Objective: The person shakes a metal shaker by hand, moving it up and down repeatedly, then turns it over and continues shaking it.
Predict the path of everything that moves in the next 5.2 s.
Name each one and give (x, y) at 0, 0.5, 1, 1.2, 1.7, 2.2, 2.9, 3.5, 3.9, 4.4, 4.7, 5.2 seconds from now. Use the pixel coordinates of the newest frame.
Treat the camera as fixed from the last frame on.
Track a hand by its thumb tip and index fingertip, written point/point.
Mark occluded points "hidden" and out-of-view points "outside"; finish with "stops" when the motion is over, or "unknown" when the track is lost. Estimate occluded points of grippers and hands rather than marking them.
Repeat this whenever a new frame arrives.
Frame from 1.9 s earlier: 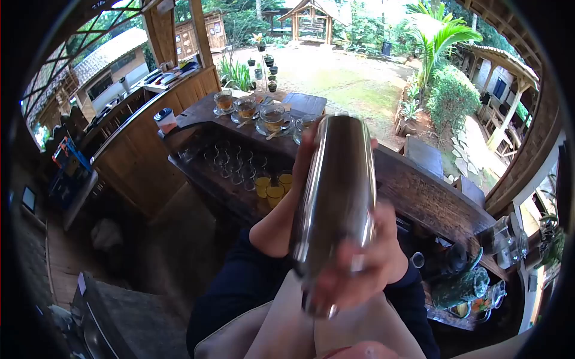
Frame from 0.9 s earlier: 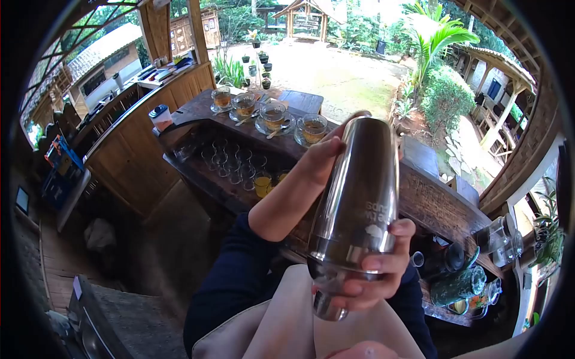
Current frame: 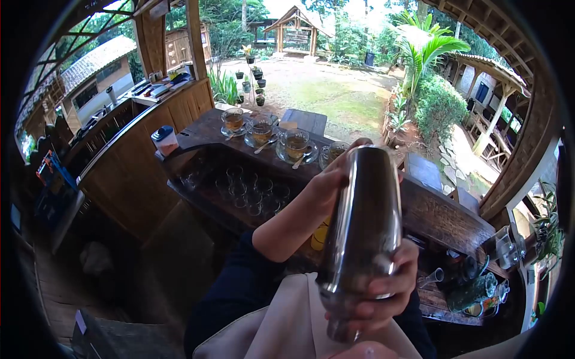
stainless steel cocktail shaker: (361, 235) (380, 240) (419, 266) (427, 202) (439, 212) (418, 196) (345, 221) (324, 204) (340, 248) (339, 265) (320, 248) (359, 230)
left hand: (342, 155)/(382, 152) (357, 152)/(400, 153) (406, 182)/(442, 178) (397, 184)/(415, 183) (408, 190)/(426, 193) (386, 177)/(408, 177) (303, 157)/(351, 138) (287, 155)/(331, 148) (290, 205)/(330, 157) (268, 225)/(317, 180) (256, 204)/(299, 195) (291, 181)/(336, 168)
right hand: (357, 263)/(372, 267) (363, 257)/(377, 280) (390, 299)/(395, 318) (427, 233)/(448, 209) (446, 236)/(458, 214) (414, 230)/(434, 207) (330, 260)/(349, 275) (319, 239)/(319, 241) (306, 258)/(317, 275) (347, 309)/(357, 328) (337, 284)/(346, 278) (365, 283)/(382, 256)

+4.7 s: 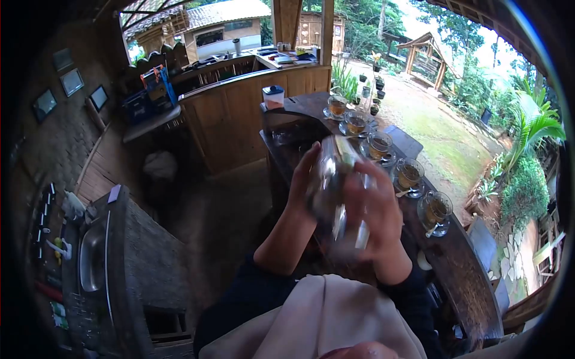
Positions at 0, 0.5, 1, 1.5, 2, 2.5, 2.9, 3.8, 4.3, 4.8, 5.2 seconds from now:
stainless steel cocktail shaker: (340, 193) (375, 192) (433, 187) (496, 252) (497, 358) hidden hidden hidden hidden (500, 327) (448, 214)
left hand: (314, 147)/(347, 153) (346, 140)/(381, 142) (441, 123)/(471, 151) (518, 184)/(532, 219) unknown
right hand: (334, 226)/(339, 204) (355, 238)/(375, 202) (418, 204)/(430, 193) (459, 280)/(479, 272) unknown

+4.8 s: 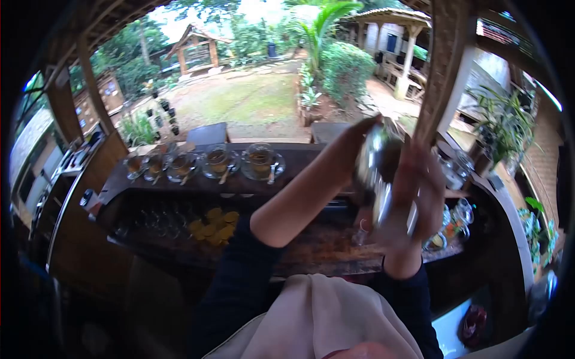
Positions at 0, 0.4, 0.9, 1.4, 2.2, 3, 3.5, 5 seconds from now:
stainless steel cocktail shaker: (385, 178) (242, 165) (156, 199) (156, 198) (151, 198) (134, 198) (147, 200) (485, 225)
left hand: (367, 118)/(388, 121) (240, 143)/(255, 143) (151, 177)/(166, 169) (155, 182)/(169, 178) (149, 172)/(163, 163) (129, 170)/(147, 158) (139, 160)/(157, 149) (501, 146)/(510, 123)
right hand: (368, 204)/(387, 176) (232, 203)/(226, 179) (152, 234)/(139, 220) (148, 217)/(139, 202) (140, 217)/(128, 210) (134, 236)/(120, 234) (152, 242)/(138, 242) (424, 275)/(457, 294)

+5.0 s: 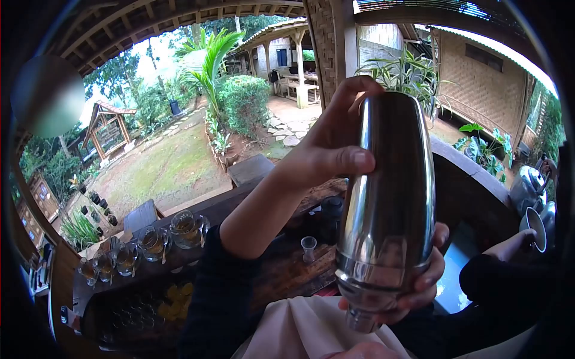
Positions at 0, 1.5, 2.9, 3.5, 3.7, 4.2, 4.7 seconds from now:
stainless steel cocktail shaker: (388, 206) (291, 235) (154, 330) (138, 301) (134, 307) (138, 306) (133, 316)
left hand: (364, 123)/(374, 89) (263, 152)/(282, 137) (115, 304)/(125, 261) (113, 287)/(121, 269) (115, 282)/(121, 270) (111, 282)/(123, 265) (106, 290)/(113, 273)
right hand: (359, 274)/(399, 278) (272, 288)/(281, 301) outside (146, 318)/(133, 316) (138, 330)/(117, 318) (146, 332)/(130, 329) (149, 343)/(136, 343)

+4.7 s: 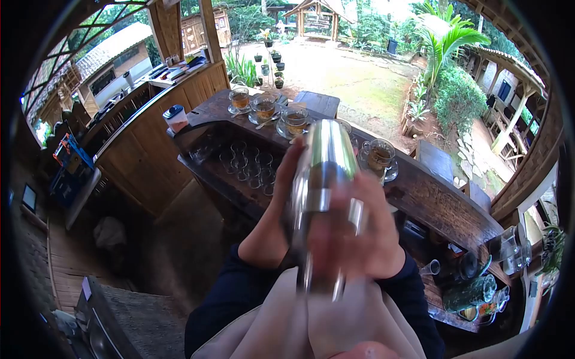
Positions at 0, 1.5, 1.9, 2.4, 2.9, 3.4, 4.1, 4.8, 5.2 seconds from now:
stainless steel cocktail shaker: (325, 205) (344, 204) (348, 199) (355, 197) (358, 193) (352, 193) (364, 160) (361, 184) (359, 197)
left hand: (296, 144)/(335, 143) (295, 150)/(341, 118) (313, 130)/(359, 127) (315, 128)/(360, 121) (322, 115)/(378, 117) (319, 114)/(354, 103) (330, 117)/(352, 114) (321, 107)/(373, 106) (323, 120)/(349, 105)
right hand: (317, 247)/(321, 247) (330, 213)/(335, 224) (334, 254)/(333, 274) (331, 231)/(341, 243) (336, 229)/(342, 223) (347, 208)/(352, 183) (359, 180)/(380, 153) (349, 188)/(353, 172) (332, 252)/(345, 256)

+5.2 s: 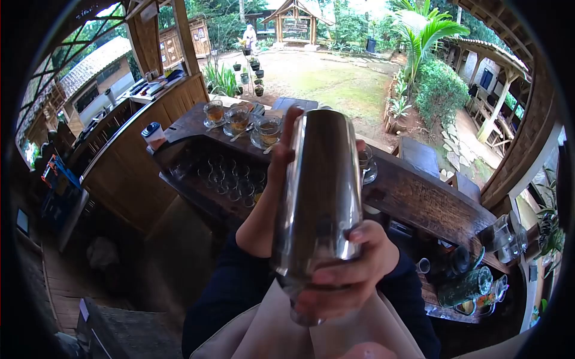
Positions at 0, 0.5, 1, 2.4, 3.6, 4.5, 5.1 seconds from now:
stainless steel cocktail shaker: (318, 211) (321, 223) (323, 202) (318, 192) (320, 191) (313, 193) (317, 213)
left hand: (281, 132)/(309, 112) (271, 153)/(320, 126) (292, 124)/(335, 123) (281, 128)/(319, 124) (293, 128)/(337, 128) (286, 115)/(335, 114) (278, 138)/(328, 133)
right hand: (289, 271)/(296, 277) (297, 279)/(304, 306) (317, 223)/(324, 222) (312, 221)/(306, 215) (312, 209)/(314, 183) (304, 211)/(314, 200) (304, 265)/(328, 285)

